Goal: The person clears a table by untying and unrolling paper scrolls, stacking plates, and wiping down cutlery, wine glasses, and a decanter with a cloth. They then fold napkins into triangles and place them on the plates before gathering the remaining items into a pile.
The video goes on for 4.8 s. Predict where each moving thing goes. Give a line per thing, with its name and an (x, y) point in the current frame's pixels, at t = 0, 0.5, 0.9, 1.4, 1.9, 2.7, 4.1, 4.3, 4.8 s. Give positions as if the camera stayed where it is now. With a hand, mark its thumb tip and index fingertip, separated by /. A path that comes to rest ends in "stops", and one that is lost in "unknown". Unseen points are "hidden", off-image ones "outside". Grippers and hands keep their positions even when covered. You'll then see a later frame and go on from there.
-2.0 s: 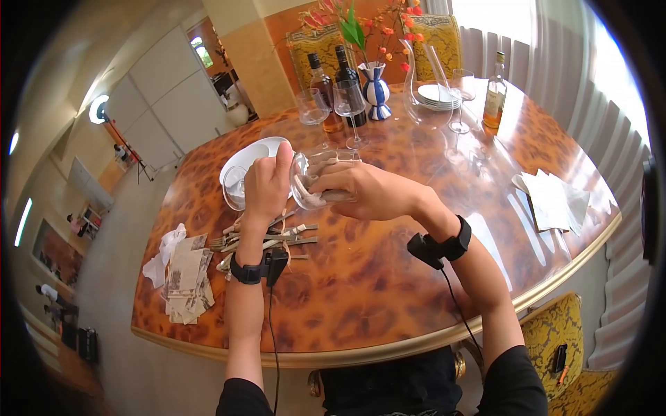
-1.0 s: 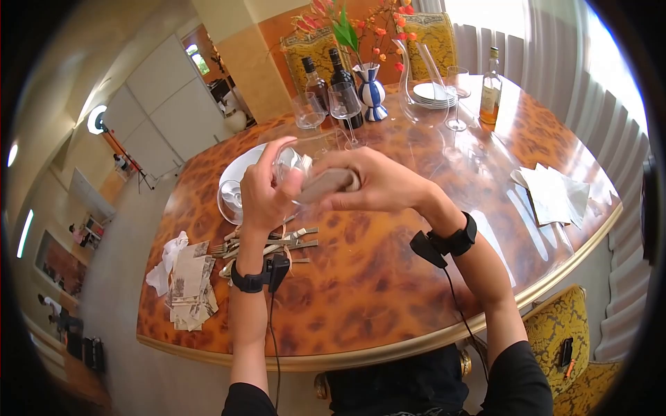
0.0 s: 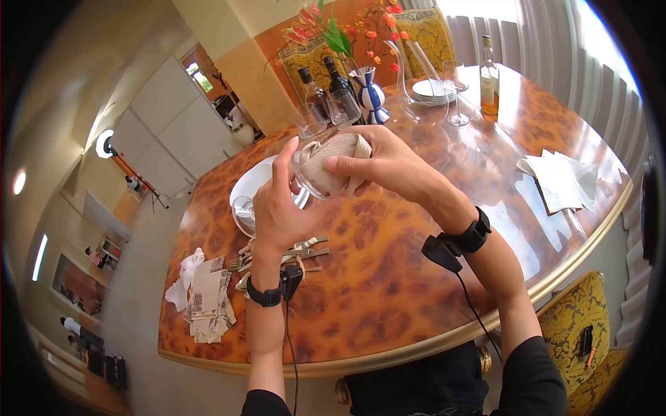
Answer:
clear wine glass: (312, 172) (311, 193) (309, 172) (314, 169) (283, 170) (256, 166) (324, 249) (329, 263) (304, 233)
beige cloth: (331, 164) (329, 191) (325, 159) (334, 99) (314, 135) (313, 219) (398, 194) (418, 214) (398, 262)
left hand: (343, 199)/(293, 139) (288, 166)/(311, 167) (336, 193)/(297, 141) (275, 165)/(329, 166) (252, 165)/(299, 150) (217, 173)/(276, 150) (340, 257)/(318, 210) (360, 273)/(327, 224) (306, 238)/(300, 210)
right hand: (326, 165)/(328, 158) (336, 206)/(331, 190) (334, 157)/(328, 161) (354, 122)/(347, 94) (317, 193)/(309, 143) (319, 237)/(319, 222) (399, 234)/(386, 209) (418, 230)/(405, 222) (381, 267)/(383, 216)

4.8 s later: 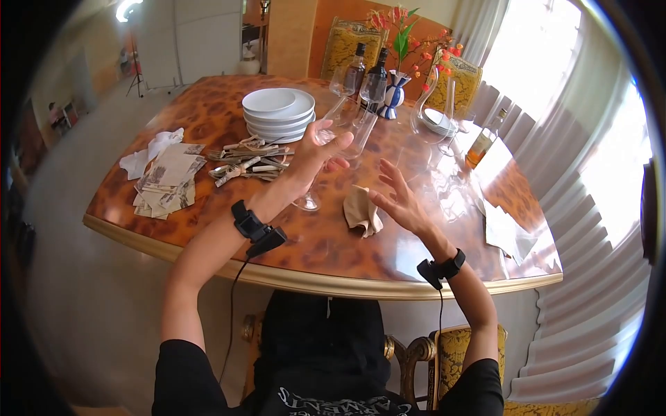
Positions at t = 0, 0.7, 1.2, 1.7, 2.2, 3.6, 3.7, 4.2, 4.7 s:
clear wine glass: (339, 137) (415, 125) (408, 95) (403, 99) (409, 98) stops
beige cloth: (361, 210) (361, 210) (361, 210) (361, 210) (361, 210) (360, 211) (358, 203) (403, 113) (361, 106)
U-shaped glass decanter: (433, 127) (433, 127) (433, 127) (433, 127) (431, 124) (354, 142) (354, 142) (353, 156) (359, 160)
left hand: (349, 136)/(331, 127) (400, 127)/(399, 124) (339, 82)/(344, 91) (369, 119)/(368, 124) (400, 126)/(399, 125) (329, 78)/(324, 95) (330, 79)/(324, 95) (357, 92)/(342, 105) (359, 89)/(367, 95)
right hand: (372, 193)/(384, 164) (419, 143)/(430, 129) (402, 100)/(423, 100) (398, 109)/(420, 104) (445, 96)/(451, 97) (363, 222)/(356, 201) (365, 220)/(359, 205) (413, 119)/(415, 115) (367, 119)/(376, 115)

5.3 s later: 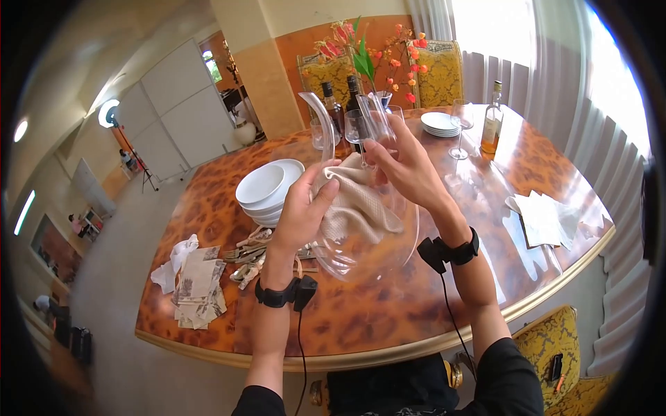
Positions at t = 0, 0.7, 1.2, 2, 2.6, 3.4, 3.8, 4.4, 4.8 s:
beige cloth: (356, 203) (328, 172) (340, 187) (313, 227) (295, 195) (336, 205) (355, 215) (349, 199) (339, 186)
U-shaped glass decanter: (366, 241) (411, 218) (409, 237) (375, 274) (383, 259) (401, 262) (401, 260) (409, 242) (403, 225)
left hand: (337, 177)/(340, 166) (282, 150)/(316, 140) (300, 152)/(354, 141) (275, 172)/(300, 206) (250, 173)/(282, 176) (343, 182)/(345, 181) (349, 220)/(373, 226) (327, 184)/(354, 177) (310, 185)/(347, 173)
right hand: (369, 148)/(375, 124) (429, 118)/(434, 92) (397, 161)/(399, 121) (358, 199)/(350, 166) (358, 204)/(357, 170) (372, 190)/(370, 152) (387, 170)/(377, 143) (438, 118)/(431, 106) (463, 104)/(456, 93)

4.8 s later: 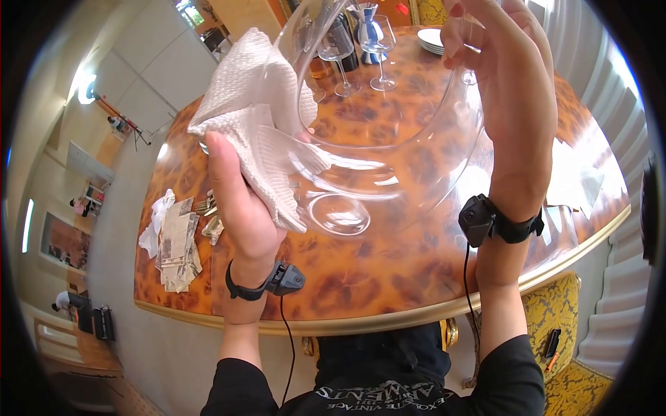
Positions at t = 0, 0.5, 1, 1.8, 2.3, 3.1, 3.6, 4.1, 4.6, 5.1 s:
beige cloth: (258, 123) (243, 126) (245, 126) (254, 147) (235, 131) (235, 127) (275, 126) (252, 124) (221, 178) (231, 182)
U-shaped glass decanter: (369, 177) (356, 172) (354, 171) (349, 208) (350, 205) (362, 221) (376, 200) (351, 219) (339, 254) (358, 260)
left hand: (199, 136)/(273, 100) (185, 155)/(245, 101) (182, 154)/(235, 101) (184, 156)/(234, 107) (187, 106)/(220, 79) (180, 138)/(177, 89) (259, 126)/(236, 87) (228, 108)/(231, 74) (206, 116)/(233, 140) (246, 166)/(254, 153)
right hand: outside outside outside (356, 1)/outside (356, 38)/outside (330, 66)/(338, 37) (332, 57)/(348, 25) (302, 91)/(319, 52) (286, 127)/(308, 93) (274, 145)/(280, 103)

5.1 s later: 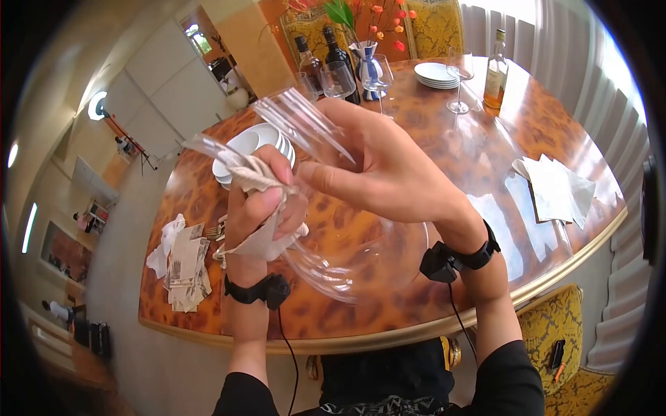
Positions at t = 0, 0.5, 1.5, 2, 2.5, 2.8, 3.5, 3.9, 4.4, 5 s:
beige cloth: (262, 203) (290, 172) (288, 170) (268, 169) (339, 228) (372, 220) (374, 221) (326, 189) (353, 221) (317, 197)
U-shaped glass decanter: (362, 262) (355, 234) (362, 191) (352, 159) (314, 246) (338, 257) (384, 276) (406, 273) (414, 273) (395, 247)
left hand: (275, 191)/(281, 182) (309, 170)/(306, 148) (259, 153)/(285, 130) (237, 179)/(246, 138) (359, 179)/(348, 184) (350, 172)/(381, 174) (355, 243)/(386, 209) (322, 218)/(326, 184) (363, 232)/(362, 202) (317, 209)/(316, 180)
right hand: (302, 175)/(302, 143) (340, 114)/(338, 66) (450, 21)/(465, 5) (462, 33)/(467, 22) (291, 139)/(308, 81) (327, 115)/(347, 87) (382, 118)/(370, 116) (387, 132)/(384, 125) (418, 134)/(400, 131) (431, 89)/(409, 80)

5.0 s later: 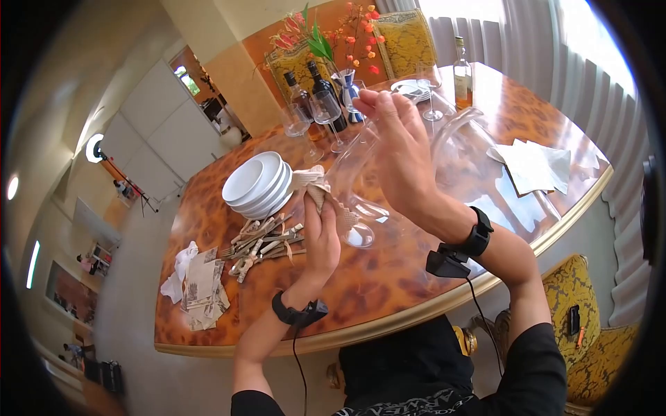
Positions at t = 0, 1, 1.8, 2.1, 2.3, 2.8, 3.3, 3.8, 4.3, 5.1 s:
beige cloth: (321, 192) (313, 161) (200, 167) (257, 223) (252, 214) (281, 194) (277, 165) (279, 167) (278, 166) (297, 171)
U-shaped glass decanter: (383, 208) (348, 183) (370, 78) (383, 87) (378, 100) (374, 109) (368, 113) (366, 114) (363, 104) (363, 104)
clear wine glass: (429, 82) (429, 82) (429, 82) (429, 82) (429, 82) (429, 82) (429, 82) (429, 82) (428, 83) (358, 118)
left hand: (322, 200)/(318, 180) (289, 129)/(313, 135) (187, 155)/(206, 161) (246, 208)/(257, 215) (242, 198)/(253, 207) (279, 182)/(285, 184) (274, 155)/(284, 156) (278, 155)/(288, 157) (278, 163)/(280, 152) (287, 156)/(300, 154)
right hand: (385, 95)/(373, 94) (349, 228)/(362, 161) (406, 79)/(412, 78) (410, 89)/(417, 84) (403, 97)/(410, 95) (398, 105)/(405, 104) (389, 106)/(399, 104) (392, 102)/(407, 96) (414, 78)/(444, 66) (351, 112)/(356, 87)

